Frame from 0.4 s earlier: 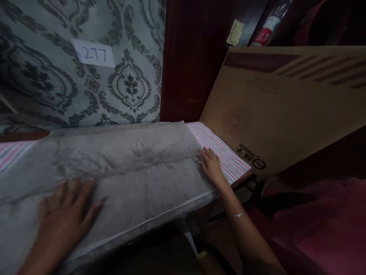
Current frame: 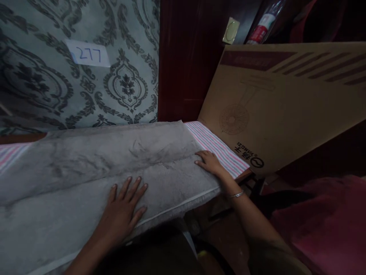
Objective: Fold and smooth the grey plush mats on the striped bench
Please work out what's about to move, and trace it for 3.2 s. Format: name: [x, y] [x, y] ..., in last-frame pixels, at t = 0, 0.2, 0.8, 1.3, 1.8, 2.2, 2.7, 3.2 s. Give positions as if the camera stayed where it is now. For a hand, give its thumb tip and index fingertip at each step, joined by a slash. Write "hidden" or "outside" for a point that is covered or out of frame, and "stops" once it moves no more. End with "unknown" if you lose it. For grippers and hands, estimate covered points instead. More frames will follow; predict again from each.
grey plush mat: [114, 205] [114, 205] [106, 214] [102, 218] [103, 214] [52, 234] [54, 251] [55, 240]
left hand: [142, 208]/[147, 187] [143, 208]/[147, 187] [148, 230]/[154, 203] [145, 233]/[154, 207] [140, 248]/[142, 217] outside/[113, 262] outside outside
right hand: [195, 162]/[194, 155] [198, 163]/[198, 154] [205, 157]/[205, 157] [222, 157]/[217, 146] [158, 105]/[159, 85] unknown

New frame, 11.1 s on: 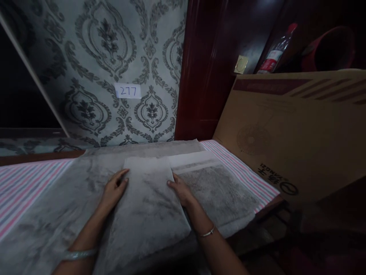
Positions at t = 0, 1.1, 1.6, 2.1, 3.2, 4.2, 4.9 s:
grey plush mat: [174, 200] [178, 201] [176, 201] [176, 199] [176, 199] [163, 197] [164, 196]
left hand: [128, 177]/[129, 170] [133, 181]/[129, 171] [134, 181]/[129, 170] [134, 182]/[130, 171] [137, 180]/[132, 169] [131, 178]/[136, 169] [151, 163]/[152, 153]
right hand: [166, 184]/[164, 174] [177, 179]/[173, 169] [182, 180]/[181, 164] [161, 216]/[161, 194] [253, 210]/[257, 207] [156, 227]/[147, 213] [162, 223]/[148, 211]

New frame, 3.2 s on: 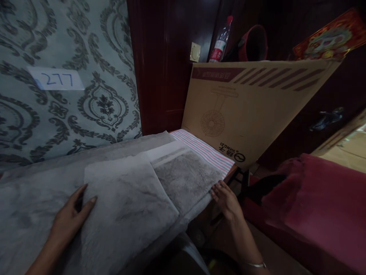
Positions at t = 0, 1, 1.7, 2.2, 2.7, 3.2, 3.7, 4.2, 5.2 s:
grey plush mat: [149, 200] [134, 203] [135, 201] [133, 204] [131, 205] stops
left hand: [97, 195]/[88, 184] [84, 196]/[93, 183] [111, 171]/[113, 158] [96, 190]/[99, 174] unknown
right hand: [217, 185]/[220, 181] [131, 237]/[117, 227] [135, 232]/[116, 226] [122, 251]/[107, 246] [131, 218]/[127, 195] [142, 210]/[138, 191] [127, 243]/[119, 219] [136, 227]/[125, 213] [114, 172]/[112, 164]

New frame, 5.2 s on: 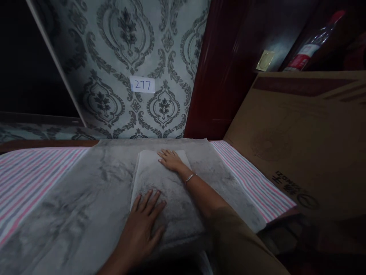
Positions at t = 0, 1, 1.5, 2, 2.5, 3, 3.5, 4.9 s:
left hand: [160, 225]/[167, 204] [156, 164]/[156, 156] [158, 158]/[155, 150] [189, 174]/[193, 167] [181, 155]/[183, 151] [166, 188]/[173, 175] [157, 178]/[160, 168] [138, 236]/[142, 221]
right hand: [159, 160]/[158, 153] [134, 232]/[126, 213] [142, 234]/[134, 213] [155, 257]/[145, 227] [157, 253]/[145, 223] [156, 256]/[146, 226] [156, 256]/[146, 228] [168, 200]/[162, 189]

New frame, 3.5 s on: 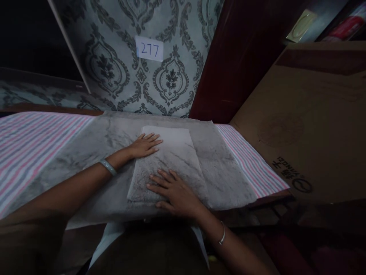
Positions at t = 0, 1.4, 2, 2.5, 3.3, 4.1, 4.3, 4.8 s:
left hand: [158, 149]/[162, 141] [139, 192]/[143, 181] [137, 196]/[137, 197] [135, 195]/[136, 195] [190, 190]/[201, 186] [193, 198]/[208, 190] [194, 195]/[205, 190] [165, 212]/[186, 196]
right hand: [154, 207]/[146, 187] [168, 167]/[162, 157] [144, 153]/[139, 144] [144, 128]/[143, 122] [175, 151]/[168, 143] [175, 128]/[173, 123] [177, 129]/[175, 122] [166, 172]/[155, 163]

